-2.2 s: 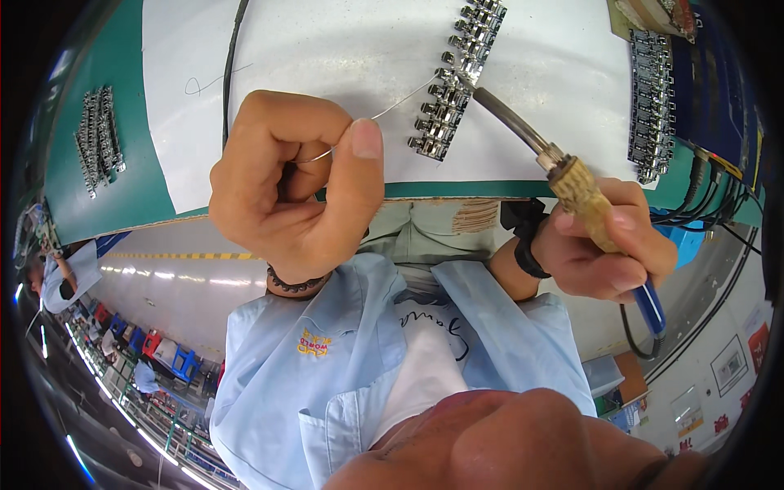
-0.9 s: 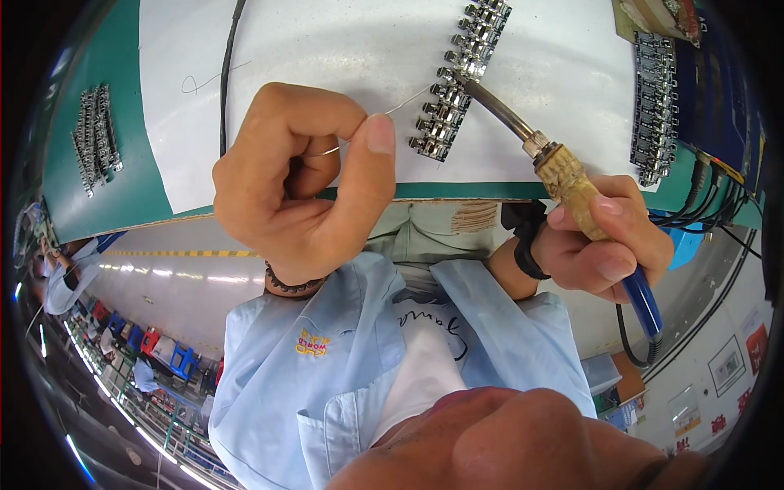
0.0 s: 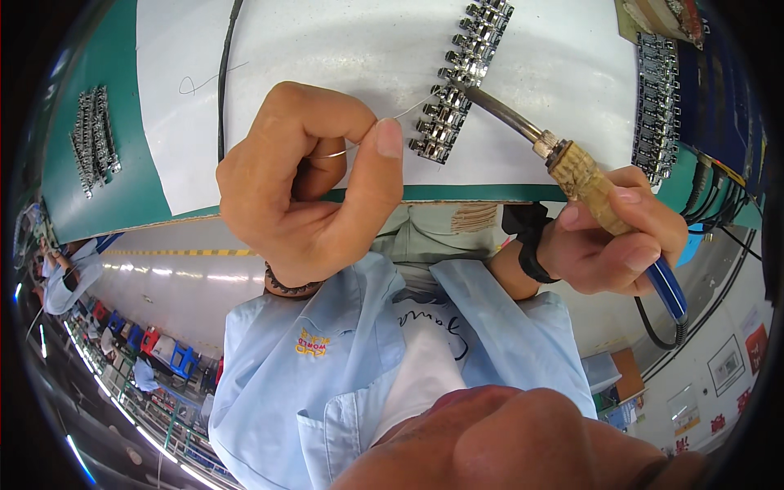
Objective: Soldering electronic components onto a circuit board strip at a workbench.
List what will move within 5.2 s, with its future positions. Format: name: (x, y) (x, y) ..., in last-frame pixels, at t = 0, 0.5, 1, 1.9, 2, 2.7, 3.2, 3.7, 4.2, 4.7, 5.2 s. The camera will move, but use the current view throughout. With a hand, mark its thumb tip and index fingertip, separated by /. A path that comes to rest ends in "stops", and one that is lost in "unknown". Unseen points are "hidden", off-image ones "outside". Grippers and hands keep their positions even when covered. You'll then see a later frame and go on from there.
soldering iron with blue handle: (578, 175) (580, 175) (589, 186) (593, 193) (591, 193) (559, 197) (566, 201) (571, 196) (566, 186) (575, 186) (575, 187)
right hand: (660, 265)/(623, 197) (654, 258)/(628, 190) (652, 298)/(636, 208) (643, 312)/(646, 214) (641, 316)/(644, 219) (619, 310)/(606, 221) (629, 297)/(603, 222) (635, 318)/(614, 216) (641, 302)/(615, 203) (663, 265)/(624, 204) (662, 267)/(619, 202)

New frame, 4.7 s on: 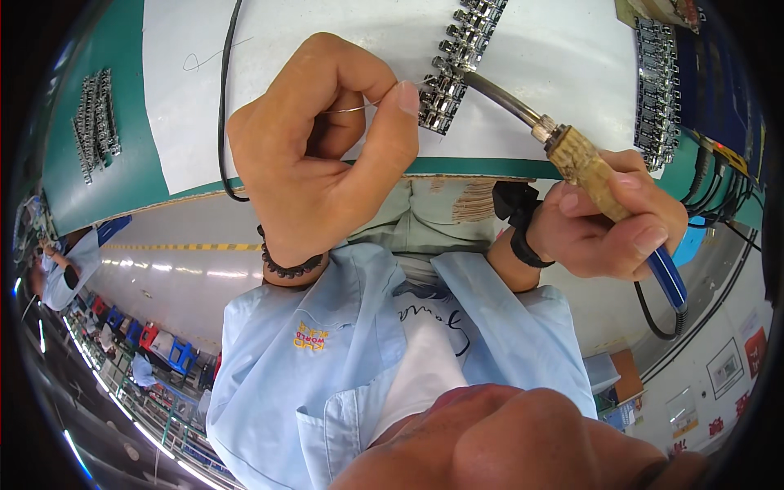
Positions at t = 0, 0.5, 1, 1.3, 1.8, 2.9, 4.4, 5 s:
soldering iron with blue handle: (578, 162) (579, 162) (598, 161) (614, 164) (640, 130) (559, 169) (570, 160) (567, 168)
thin solder wire: (390, 98) (389, 100) (427, 127) (438, 131) (388, 50) (396, 79) (396, 82) (407, 75)
circuit board strip with metal components: (462, 54) (462, 54) (465, 47) (474, 38) stops
left hand: (402, 92)/(375, 103) (398, 97)/(371, 104) (430, 119)/(419, 112) (424, 130)/(416, 122) (380, 73)/(362, 69) (393, 90)/(380, 89) (399, 87)/(386, 87) (412, 83)/(400, 82)
right hand: (672, 241)/(629, 180) (671, 241)/(624, 177) (661, 253)/(640, 186) (658, 243)/(662, 192) (660, 244)/(667, 156) (589, 288)/(610, 195) (627, 274)/(621, 176) (619, 258)/(618, 182)

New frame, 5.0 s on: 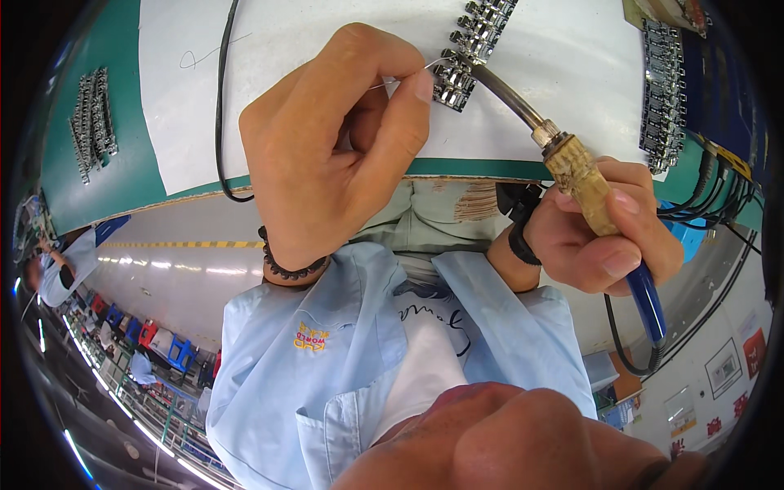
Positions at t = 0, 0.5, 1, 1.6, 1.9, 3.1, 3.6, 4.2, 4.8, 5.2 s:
soldering iron with blue handle: (575, 171) (567, 165) (590, 196) (562, 181) (559, 178) (580, 187) (570, 179) (568, 173) (619, 189) (602, 185)
thin solder wire: (412, 73) (415, 73) (382, 97) (419, 90) (423, 85) (409, 96) (422, 91) (416, 101) (408, 112) (392, 82)
left hand: (417, 82)/(404, 80) (418, 82)/(410, 80) (390, 97)/(380, 102) (412, 94)/(407, 99) (417, 89)/(412, 97) (411, 97)/(397, 109) (413, 96)/(403, 104) (423, 89)/(404, 96) (419, 108)/(414, 99) (404, 80)/(383, 83)
right hand: (624, 264)/(624, 186) (618, 261)/(617, 184) (643, 290)/(641, 218) (609, 288)/(615, 197) (606, 292)/(606, 195) (629, 309)/(630, 211) (624, 304)/(624, 193) (629, 282)/(620, 194) (666, 286)/(664, 213) (648, 295)/(655, 218)

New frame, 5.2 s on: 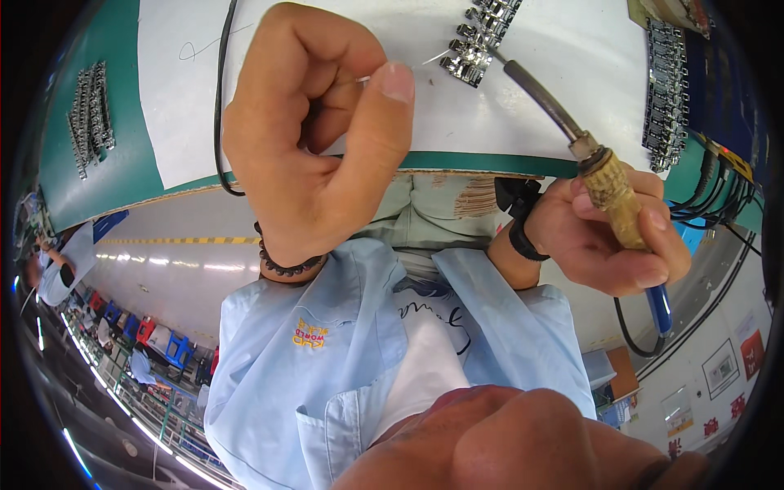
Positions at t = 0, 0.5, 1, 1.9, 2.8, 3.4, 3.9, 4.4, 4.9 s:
soldering iron with blue handle: (606, 181) (574, 183) (568, 175) (569, 180) (632, 181) (685, 166) (677, 162) (676, 151) (666, 133)
thin solder wire: (398, 71) (411, 85) (411, 85) (411, 85) (424, 69) (316, 94) (312, 109) (309, 100) (191, 123)
circuit board strip with metal components: (488, 21) (488, 21) (488, 21) (488, 21) (488, 21) (438, 67) (438, 70) (438, 65) (238, 38)
left hand: (410, 69)/(389, 72) (435, 85)/(413, 82) (435, 81)/(417, 84) (434, 84)/(422, 88) (475, 86)/(443, 50) (341, 97)/(338, 43) (344, 107)/(329, 46) (345, 96)/(335, 47) (208, 111)/(173, 89)
right hand: (651, 293)/(658, 216) (623, 303)/(623, 215) (618, 295)/(622, 196) (623, 302)/(622, 207) (659, 291)/(668, 215) (680, 279)/(695, 215) (677, 280)/(691, 215) (684, 272)/(693, 204) (687, 214)/(686, 162)

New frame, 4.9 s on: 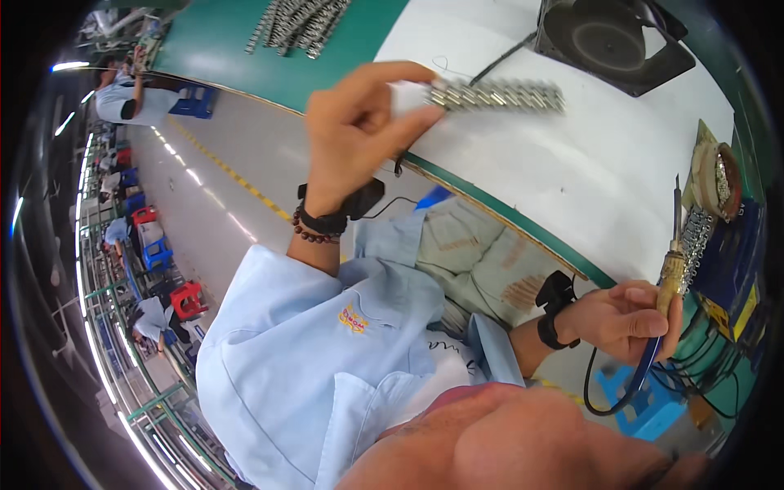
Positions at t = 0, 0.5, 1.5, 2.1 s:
soldering iron with blue handle: (671, 274) (661, 265) (639, 229) (686, 311)
thin solder wire: (410, 105) (473, 144) (586, 239) (608, 250)
left hand: (425, 108)/(418, 76) (247, 28)/(250, 29) (591, 227)/(578, 233) (575, 221)/(556, 225)
right hand: (669, 328)/(679, 299) (653, 319)/(668, 293) (583, 241)/(601, 239) (650, 329)/(671, 317)

